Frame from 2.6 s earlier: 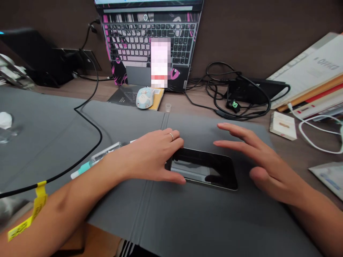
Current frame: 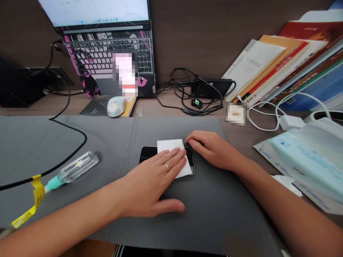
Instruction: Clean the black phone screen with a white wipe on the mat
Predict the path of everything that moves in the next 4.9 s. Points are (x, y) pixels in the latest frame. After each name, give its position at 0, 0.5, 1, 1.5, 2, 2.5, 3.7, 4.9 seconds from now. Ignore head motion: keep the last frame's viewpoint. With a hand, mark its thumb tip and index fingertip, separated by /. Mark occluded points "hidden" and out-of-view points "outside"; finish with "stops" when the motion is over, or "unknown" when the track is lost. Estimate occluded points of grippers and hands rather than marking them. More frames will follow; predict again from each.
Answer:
white folded wipe: (174, 157) (141, 161) (135, 173) (143, 154) (174, 151) (169, 159) (150, 168) (163, 152)
left hand: (186, 211)/(189, 160) (149, 207)/(157, 163) (161, 220)/(154, 171) (168, 192)/(157, 150) (202, 209)/(188, 149) (191, 230)/(183, 161) (148, 206)/(168, 168) (166, 160)/(175, 155)
right hand: (189, 140)/(186, 146) (188, 143)/(186, 149) (186, 143)/(187, 149) (184, 144)/(186, 148) (185, 140)/(182, 141) (187, 139)/(182, 138) (183, 142)/(180, 143) (186, 139)/(183, 141)

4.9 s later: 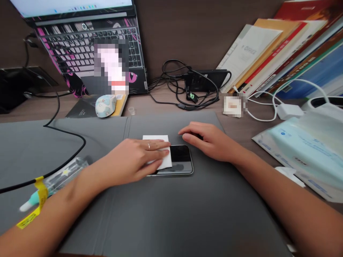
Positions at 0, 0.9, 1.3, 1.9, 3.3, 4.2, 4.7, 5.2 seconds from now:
white folded wipe: (158, 151) (160, 162) (144, 156) (174, 160) (171, 155) (169, 153) (144, 157) (139, 173)
left hand: (162, 161)/(171, 155) (160, 155)/(159, 158) (144, 144)/(143, 149) (174, 154)/(173, 158) (135, 139)/(126, 144) (138, 140)/(132, 145) (139, 138)/(138, 143) (138, 139)/(137, 144)
right hand: (182, 136)/(179, 138) (177, 167)/(183, 148) (181, 176)/(178, 148) (176, 173)/(174, 151) (174, 156)/(173, 161) (168, 152)/(172, 159) (138, 155)/(152, 163) (136, 174)/(151, 180)

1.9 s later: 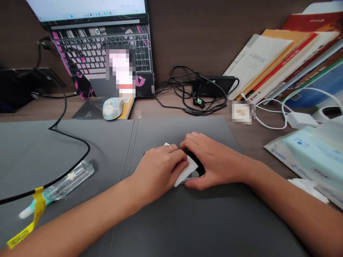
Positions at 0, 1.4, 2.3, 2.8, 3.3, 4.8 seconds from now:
white folded wipe: (183, 167) (181, 162) (180, 160) (153, 163) (148, 180) (149, 159)
left hand: (184, 161)/(182, 165) (143, 143)/(134, 149) (145, 144)/(139, 149) (146, 142)/(144, 148) (146, 143)/(144, 149) (151, 146)/(151, 138)
right hand: (186, 181)/(183, 157) (185, 164)/(184, 168) (180, 158)/(182, 166) (148, 161)/(161, 169) (146, 182)/(160, 189) (149, 161)/(159, 167)

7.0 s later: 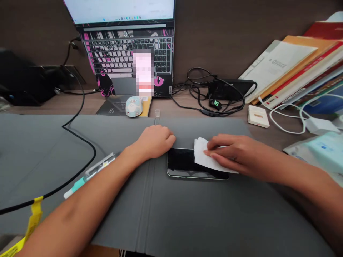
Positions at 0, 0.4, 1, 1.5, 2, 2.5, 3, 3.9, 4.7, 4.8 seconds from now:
white folded wipe: (210, 156) (228, 163) (200, 161) (201, 166) (202, 165) (216, 166) (200, 167) (216, 170) (216, 168) (212, 160)
left hand: (171, 136)/(166, 146) (171, 137)/(165, 147) (185, 142)/(182, 146) (203, 173)/(197, 175) (209, 183)/(205, 178) (223, 189)/(227, 170) (207, 182)/(203, 176) (210, 176)/(219, 168) (210, 173)/(220, 165) (209, 169)/(215, 162)
right hand: (213, 156)/(215, 165) (227, 159)/(231, 170) (212, 162)/(196, 152) (235, 148)/(221, 156) (233, 187)/(219, 156) (229, 185)/(218, 155) (229, 186)/(217, 155) (228, 185)/(215, 154) (230, 187)/(220, 159) (231, 188)/(219, 159)

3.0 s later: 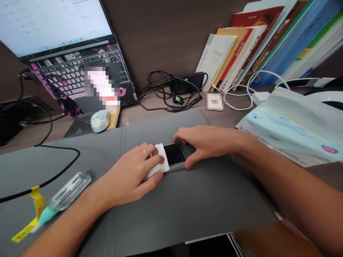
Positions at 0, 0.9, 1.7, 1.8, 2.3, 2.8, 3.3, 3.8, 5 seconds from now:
white folded wipe: (157, 160) (172, 159) (173, 157) (169, 151) (171, 158) (174, 154) (172, 166) (172, 168) (151, 158)
left hand: (161, 172)/(163, 167) (165, 166)/(177, 156) (166, 163)/(178, 153) (164, 160)/(174, 152) (165, 162)/(174, 158) (178, 167)/(181, 157) (173, 168)/(180, 161) (167, 161)/(171, 153) (140, 163)/(155, 167)
right hand: (185, 169)/(177, 145) (184, 169)/(175, 145) (184, 170)/(178, 148) (185, 171)/(178, 148) (184, 170)/(175, 146) (185, 170)/(176, 147) (185, 170)/(175, 146) (187, 169)/(176, 147) (167, 144)/(176, 144)

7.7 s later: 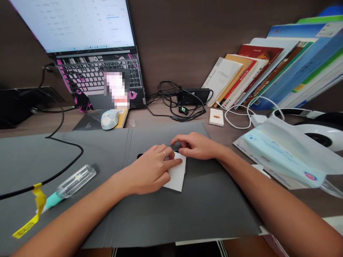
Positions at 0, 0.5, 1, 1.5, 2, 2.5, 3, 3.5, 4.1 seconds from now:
white folded wipe: (174, 171) (163, 177) (164, 172) (160, 173) (160, 171) (162, 170) (161, 167) (162, 169) (163, 164)
left hand: (167, 171)/(183, 163) (160, 169)/(173, 169) (162, 164)/(167, 164) (154, 171)/(161, 163) (163, 171)/(159, 159) (168, 177)/(167, 157) (145, 156)/(148, 152) (138, 136)/(137, 144) (139, 141)/(145, 138)
right hand: (180, 152)/(171, 147) (179, 151)/(171, 148) (179, 151)/(171, 148) (180, 150)/(172, 149) (177, 148)/(172, 147) (177, 149)/(172, 147) (173, 151)/(171, 147) (164, 192)/(150, 174) (159, 168)/(158, 166)

